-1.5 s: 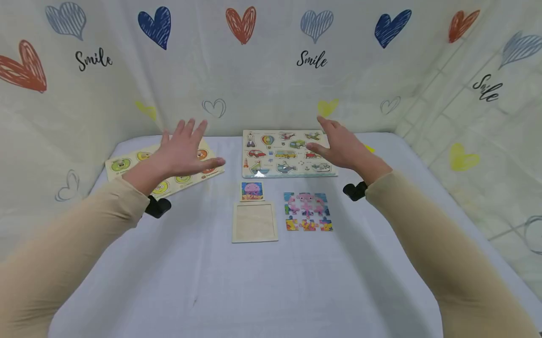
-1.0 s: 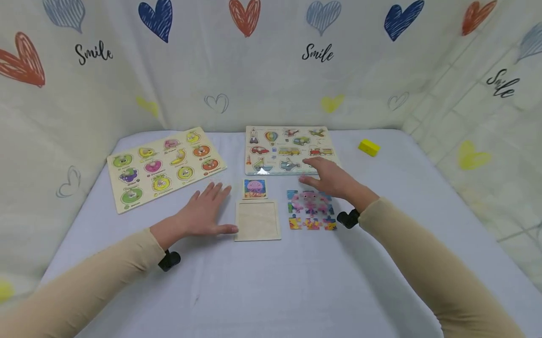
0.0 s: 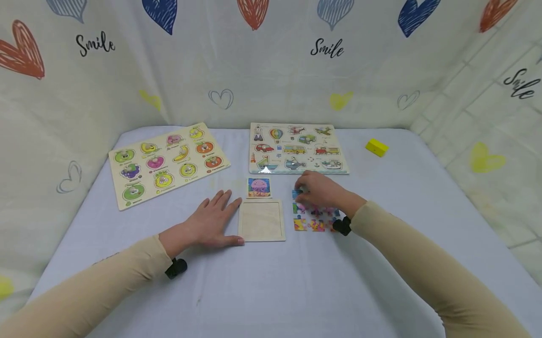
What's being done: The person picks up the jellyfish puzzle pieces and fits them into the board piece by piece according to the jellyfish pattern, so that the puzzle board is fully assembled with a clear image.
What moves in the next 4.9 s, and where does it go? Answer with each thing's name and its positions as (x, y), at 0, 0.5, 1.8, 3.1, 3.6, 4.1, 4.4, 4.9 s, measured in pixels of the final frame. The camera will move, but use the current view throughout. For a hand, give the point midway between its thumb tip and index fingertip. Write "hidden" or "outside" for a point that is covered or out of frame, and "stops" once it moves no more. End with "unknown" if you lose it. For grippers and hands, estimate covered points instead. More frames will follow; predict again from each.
blue and pink corner puzzle piece: (297, 194) (297, 194) (261, 204) (249, 209) stops
right hand: (303, 196) (301, 196) (268, 204) (260, 212) (261, 211) (287, 194) (308, 188) (324, 190)

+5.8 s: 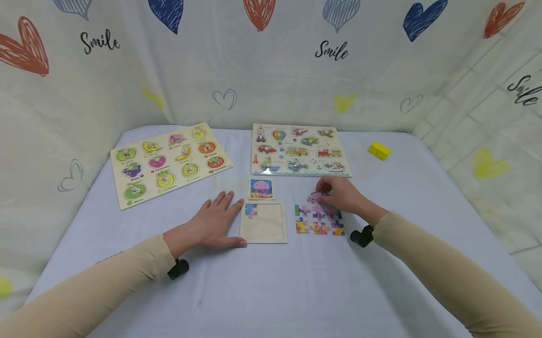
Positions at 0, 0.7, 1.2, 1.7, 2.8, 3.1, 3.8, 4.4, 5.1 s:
pink jellyfish head puzzle piece: (315, 197) (298, 196) (272, 207) (260, 209) stops
right hand: (324, 197) (308, 196) (282, 204) (272, 206) (271, 208) (272, 208) (282, 203) (330, 190) (336, 199)

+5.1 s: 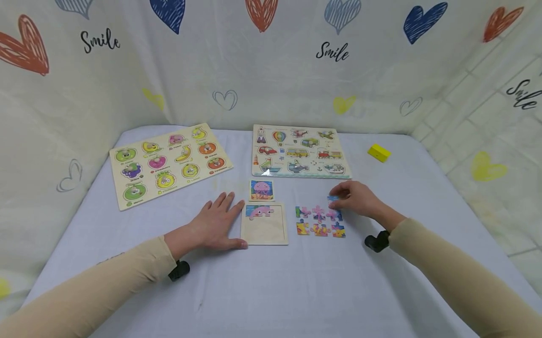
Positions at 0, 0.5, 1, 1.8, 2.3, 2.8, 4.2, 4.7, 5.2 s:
mostly blue corner puzzle piece: (334, 200) (334, 197) (333, 192) (295, 196) (283, 198) (277, 206) (276, 210) stops
right hand: (336, 201) (337, 199) (336, 195) (302, 195) (290, 196) (285, 205) (284, 210) (283, 211) (295, 205)

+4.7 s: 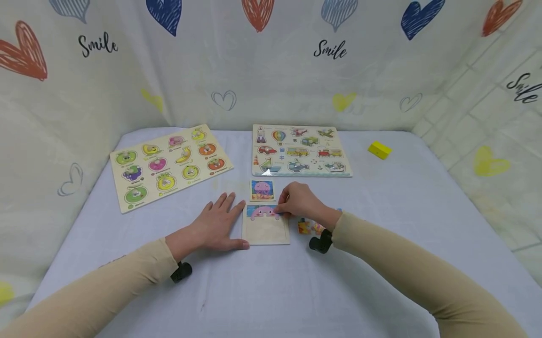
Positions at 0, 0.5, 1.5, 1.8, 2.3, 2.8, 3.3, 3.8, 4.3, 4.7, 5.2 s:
green seaweed edge puzzle piece: (302, 212) (302, 212) (302, 212) (302, 212) (301, 211) (297, 210) (278, 210) (260, 214) (253, 222) stops
right hand: (284, 211) (296, 204) (311, 209) (310, 211) (311, 212) (307, 207) (288, 207) (272, 212) (263, 219) stops

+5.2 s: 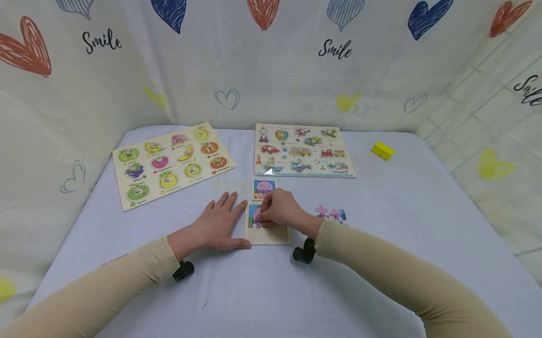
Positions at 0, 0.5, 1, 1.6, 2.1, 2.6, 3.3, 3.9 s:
pink jellyfish body puzzle piece: (322, 211) (322, 211) (322, 211) (322, 211) (322, 211) (323, 211) (320, 207) (304, 203)
right hand: (265, 219) (264, 217) (264, 217) (293, 209) (331, 204) (328, 212) (326, 209) (310, 205)

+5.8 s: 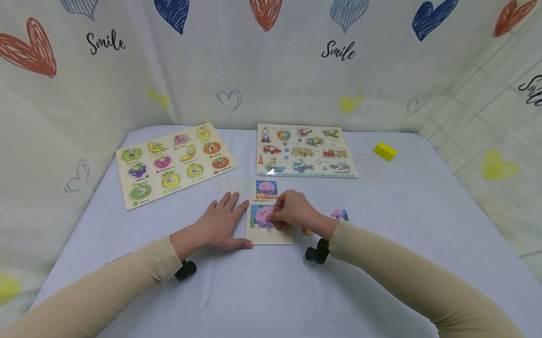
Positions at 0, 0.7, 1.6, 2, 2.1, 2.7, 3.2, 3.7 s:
right hand: (277, 220) (277, 219) (279, 217) (291, 213) (305, 208) (349, 206) (350, 215) (349, 214)

